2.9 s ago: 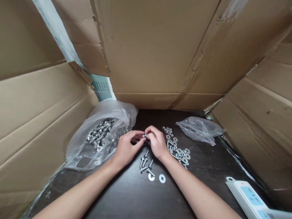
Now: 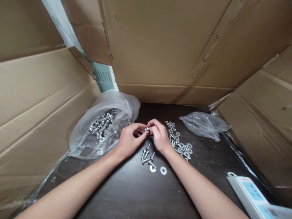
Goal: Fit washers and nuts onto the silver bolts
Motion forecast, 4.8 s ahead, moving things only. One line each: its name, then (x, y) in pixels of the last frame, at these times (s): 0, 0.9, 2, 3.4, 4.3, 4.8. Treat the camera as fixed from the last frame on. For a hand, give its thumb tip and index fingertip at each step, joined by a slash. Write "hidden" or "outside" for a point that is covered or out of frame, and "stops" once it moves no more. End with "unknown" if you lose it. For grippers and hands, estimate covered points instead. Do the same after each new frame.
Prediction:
right hand: (151, 128)/(148, 129) (147, 126)/(150, 135) (149, 127)/(149, 132) (150, 128)/(150, 132) (150, 128)/(152, 137) (150, 128)/(151, 136)

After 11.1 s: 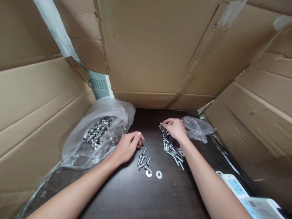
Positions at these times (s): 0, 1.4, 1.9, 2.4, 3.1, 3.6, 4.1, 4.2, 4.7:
left hand: (142, 132)/(144, 143) (144, 130)/(145, 137) unknown
right hand: (163, 124)/(162, 124) (163, 124)/(163, 126) (160, 122)/(159, 123) (147, 131)/(146, 133) (140, 137)/(140, 138) (151, 131)/(148, 130) (169, 129)/(166, 127) (167, 129)/(164, 127) (168, 129)/(163, 122)

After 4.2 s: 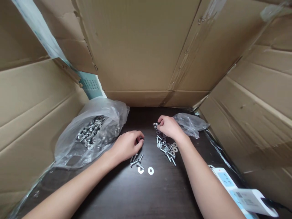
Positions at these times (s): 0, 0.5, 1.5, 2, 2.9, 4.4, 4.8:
silver bolt: hidden hidden (108, 138) hidden hidden (134, 136) (135, 134)
left hand: (142, 140)/(144, 140) (139, 142)/(142, 142) (109, 140)/(107, 139) (85, 133)/(84, 132) (136, 134)/(135, 141) (133, 135)/(130, 143) (135, 136)/(134, 141)
right hand: (160, 126)/(157, 124) (161, 126)/(156, 120) (134, 138)/(129, 122) (157, 124)/(156, 117) (162, 139)/(160, 140) (164, 125)/(161, 127) (163, 133)/(157, 133)

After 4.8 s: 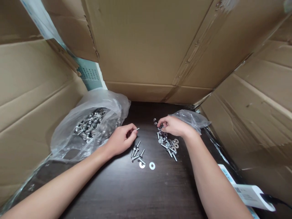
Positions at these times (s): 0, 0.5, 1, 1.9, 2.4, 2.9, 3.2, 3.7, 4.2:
silver washer: hidden hidden (153, 125) (138, 128) (138, 127) (136, 129) (137, 130) stops
small silver nut: hidden hidden hidden hidden hidden hidden hidden (154, 120) (147, 125)
left hand: (137, 131)/(136, 136) (138, 133)/(137, 135) (138, 131)/(138, 132) (137, 130)/(139, 132) (137, 130)/(139, 131) (137, 130)/(138, 129) (138, 132)/(139, 131) stops
right hand: (164, 130)/(158, 129) (164, 130)/(159, 129) (154, 128)/(155, 127) (141, 130)/(139, 130) (143, 129)/(138, 129) (163, 117)/(160, 117) (162, 120)/(156, 121) (154, 120)/(153, 121) (148, 127)/(144, 124)

